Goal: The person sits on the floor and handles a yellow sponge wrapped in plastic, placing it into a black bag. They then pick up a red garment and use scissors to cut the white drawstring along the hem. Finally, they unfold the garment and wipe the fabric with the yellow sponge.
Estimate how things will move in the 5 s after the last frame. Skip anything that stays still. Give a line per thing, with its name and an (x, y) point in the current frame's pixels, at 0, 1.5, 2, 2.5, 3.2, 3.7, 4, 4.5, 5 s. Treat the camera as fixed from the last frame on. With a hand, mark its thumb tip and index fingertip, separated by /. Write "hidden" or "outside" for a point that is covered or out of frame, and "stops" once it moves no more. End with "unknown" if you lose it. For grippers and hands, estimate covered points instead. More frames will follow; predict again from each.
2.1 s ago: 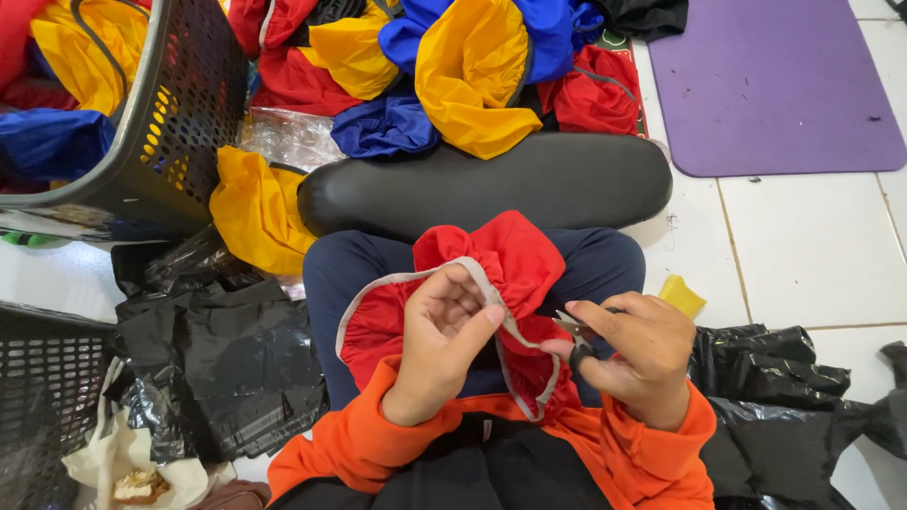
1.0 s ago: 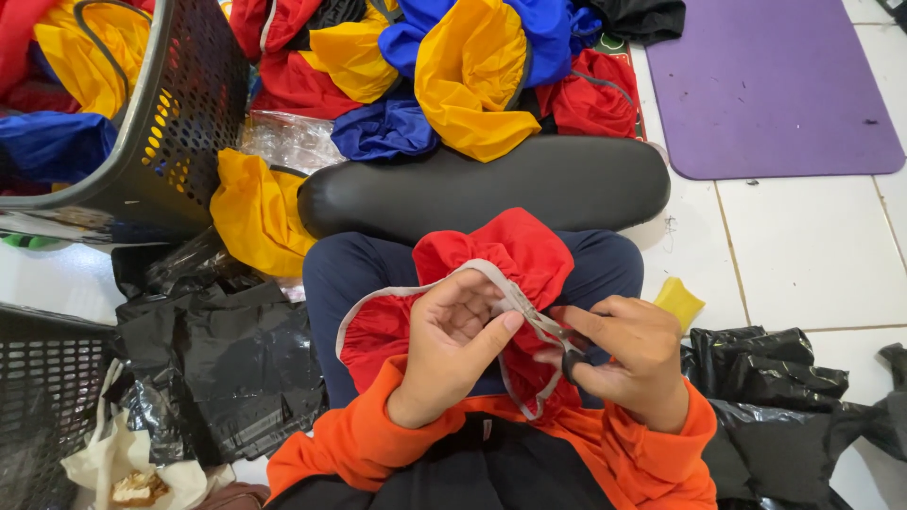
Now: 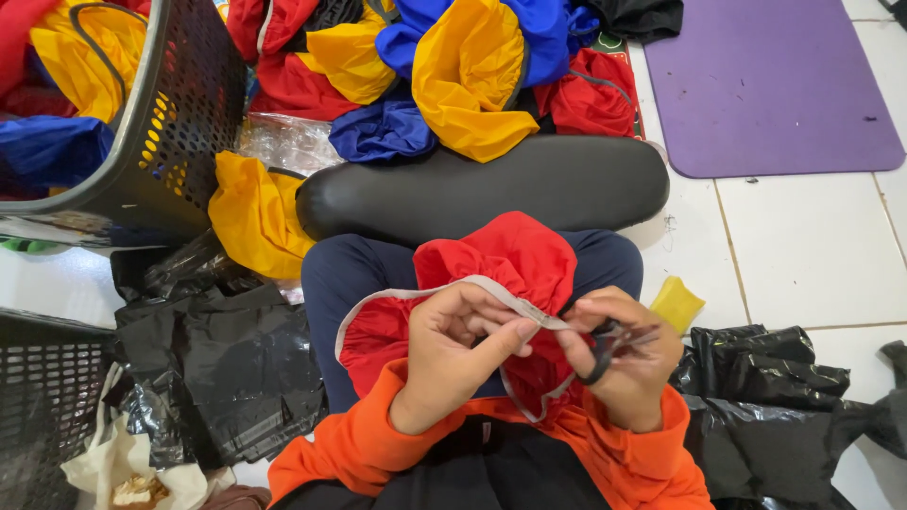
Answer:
black-handled scissors: (607, 343) (548, 403) (539, 382) (536, 372) (536, 356) (540, 358) (542, 355) (545, 349) (549, 362)
right hand: (556, 336)/(580, 306) (510, 436)/(514, 397) (497, 402)/(512, 356) (497, 394)/(512, 349) (501, 361)/(520, 338) (503, 377)/(517, 328) (506, 368)/(529, 340) (510, 362)/(536, 343) (507, 383)/(524, 340)

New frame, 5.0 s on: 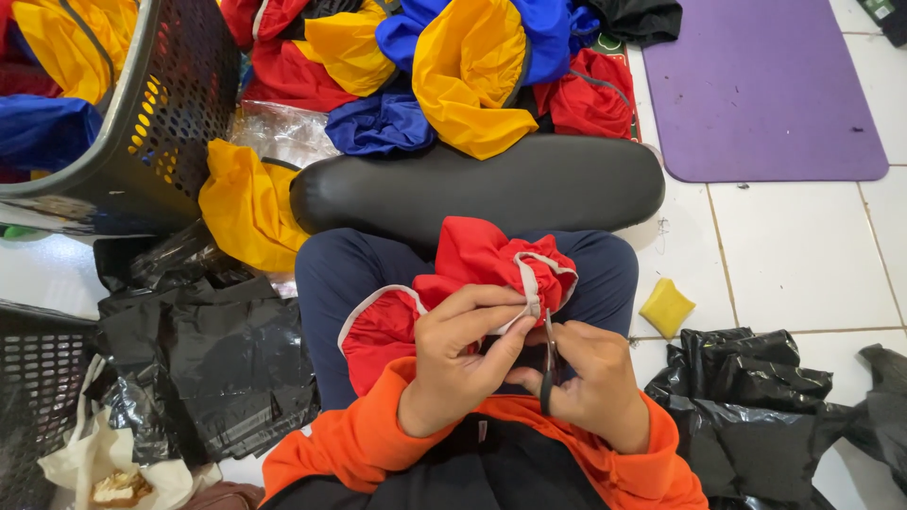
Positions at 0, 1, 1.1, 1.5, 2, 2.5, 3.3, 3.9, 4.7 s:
red fabric cover with pale elastic hem: (488, 269) (483, 291) (471, 291) (439, 325) (449, 321) (441, 304) (454, 212) (379, 185) (410, 168)
black-handled scissors: (550, 360) (602, 312) (593, 313) (526, 371) (621, 316) (605, 305) (547, 211) (518, 132) (516, 146)
left hand: (524, 327)/(529, 313) (493, 341)/(509, 337) (481, 341)/(496, 341) (391, 343)/(393, 341) (393, 366)/(377, 296) (465, 295)/(485, 287) (445, 189)/(446, 152) (337, 147)/(329, 160) (383, 151)/(384, 147)
right hand: (507, 380)/(526, 338) (555, 337)/(551, 267) (536, 347)/(536, 273) (500, 410)/(477, 347) (565, 345)/(572, 313) (544, 287)/(573, 264) (529, 212)/(549, 189) (479, 178)/(492, 139) (493, 164)/(510, 129)

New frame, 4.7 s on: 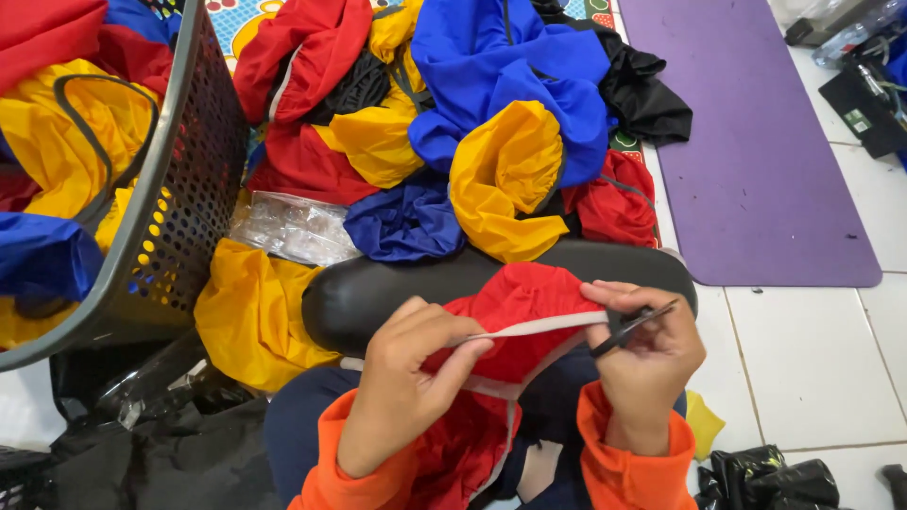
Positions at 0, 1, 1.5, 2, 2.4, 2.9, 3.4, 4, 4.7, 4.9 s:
red fabric cover with pale elastic hem: (503, 351) (495, 332) (506, 323) (515, 334) (489, 323) (491, 328) (506, 319) (472, 325) (474, 334) (476, 341)
black-handled scissors: (626, 326) (647, 278) (647, 282) (607, 290) (587, 317) (608, 281) (590, 291) (519, 334) (552, 308) (555, 301)
left hand: (483, 348)/(486, 343) (435, 291)/(438, 287) (443, 286)/(438, 277) (521, 325)/(522, 313) (479, 289)/(490, 287) (468, 289)/(471, 288) (546, 337)/(519, 279) (479, 288)/(462, 274) (462, 286)/(455, 275) (463, 308)/(467, 261)
right hand: (590, 333)/(623, 307) (605, 315)/(625, 286) (598, 310)/(627, 286) (556, 318)/(583, 290) (528, 342)/(559, 296) (566, 323)/(574, 292) (547, 309)/(569, 284) (491, 343)/(510, 321) (517, 338)/(537, 313) (517, 320)/(537, 304)

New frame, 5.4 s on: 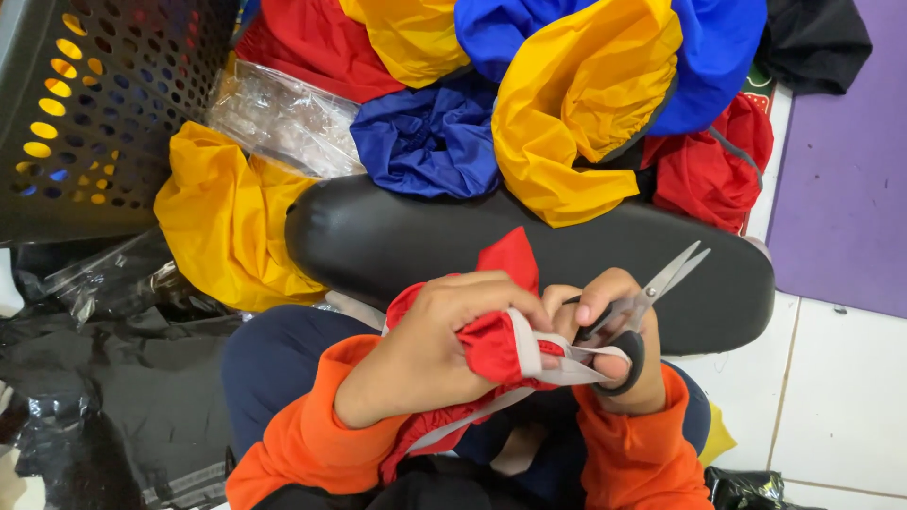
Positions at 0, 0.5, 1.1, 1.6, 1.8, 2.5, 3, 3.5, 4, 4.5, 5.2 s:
red fabric cover with pale elastic hem: (489, 351) (488, 354) (482, 340) (482, 340) (482, 330) (466, 367) (469, 371) (470, 371) (472, 371) (467, 366) (472, 363)
black-handled scissors: (635, 312) (625, 315) (637, 326) (652, 345) (639, 360) (615, 392) (576, 362) (575, 357) (574, 352) (628, 338) (655, 340)
left hand: (532, 369)/(539, 327) (527, 374)/(546, 336) (539, 355)/(531, 341) (535, 377)/(529, 338) (531, 358)/(529, 333) (508, 335)/(501, 305) (513, 342)/(509, 315) (516, 341)/(512, 314) (513, 339)/(508, 308) (504, 330)/(499, 303) (499, 321)/(492, 294)
right hand: (609, 377)/(590, 321) (593, 367)/(581, 285) (558, 344)/(595, 284) (581, 363)/(585, 345) (578, 367)/(579, 364) (566, 438)/(555, 350) (558, 399)/(559, 342) (550, 395)/(556, 338) (549, 385)/(552, 331) (555, 379)/(571, 321) (578, 389)/(608, 350)

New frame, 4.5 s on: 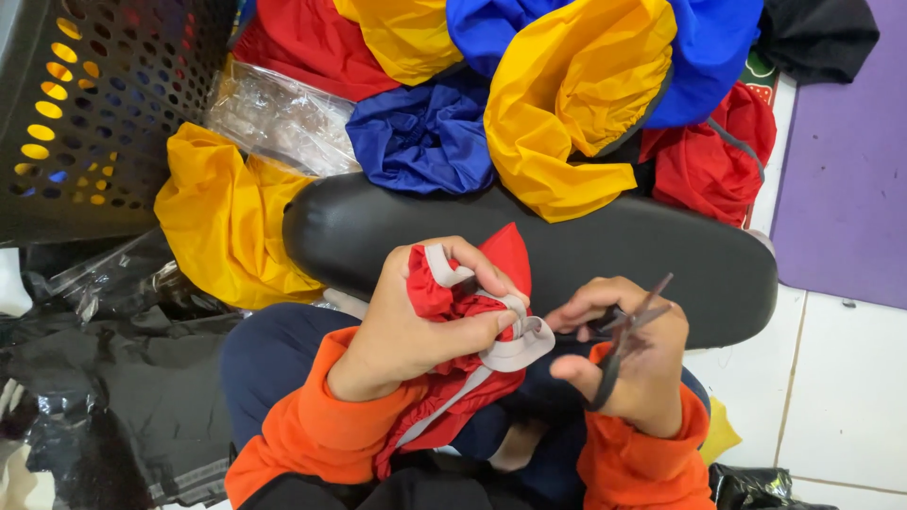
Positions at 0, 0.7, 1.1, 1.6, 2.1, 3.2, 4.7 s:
red fabric cover with pale elastic hem: (462, 360) (467, 358) (467, 358) (462, 356) (450, 365) outside outside
black-handled scissors: (624, 333) (650, 335) (651, 335) (638, 304) (574, 362) outside outside
left hand: (499, 325)/(493, 297) (494, 315)/(487, 289) (492, 315)/(486, 287) (490, 313)/(478, 283) (501, 322)/(491, 283) outside outside
right hand: (550, 374)/(567, 317) (574, 384)/(603, 345) (575, 374)/(605, 340) (562, 326)/(593, 302) (493, 369)/(525, 327) outside outside

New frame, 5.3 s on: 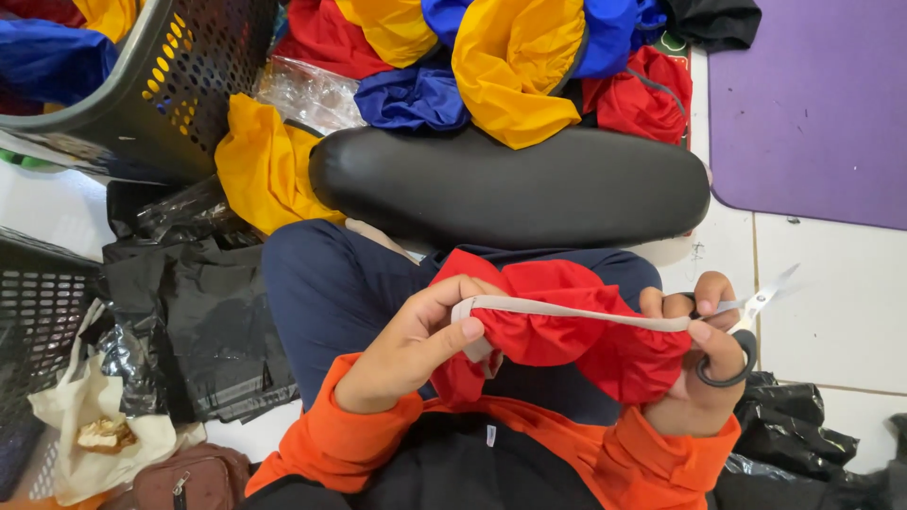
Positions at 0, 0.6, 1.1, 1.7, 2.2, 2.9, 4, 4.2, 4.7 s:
red fabric cover with pale elastic hem: (553, 329) (541, 330) (518, 349) (509, 333) (502, 318) (498, 314) (495, 301) (494, 297) (487, 279)
black-handled scissors: (741, 320) (736, 327) (695, 318) (662, 315) (643, 310) (669, 330) (685, 342) (685, 340) (687, 314)
left hand: (479, 330)/(502, 309) (441, 314)/(457, 317) (392, 305)/(414, 313) (451, 337)/(444, 270) (516, 362)/(511, 359) (478, 334)/(470, 339) (442, 318)/(434, 327) (443, 294)/(433, 311) (479, 222)/(440, 233)
right hand: (674, 340)/(706, 323) (689, 345)/(703, 329) (669, 331)/(681, 320) (626, 331)/(638, 321) (608, 334)/(623, 325) (604, 350)/(637, 333) (596, 345)/(651, 338) (597, 343)/(651, 334) (652, 321)/(689, 307)

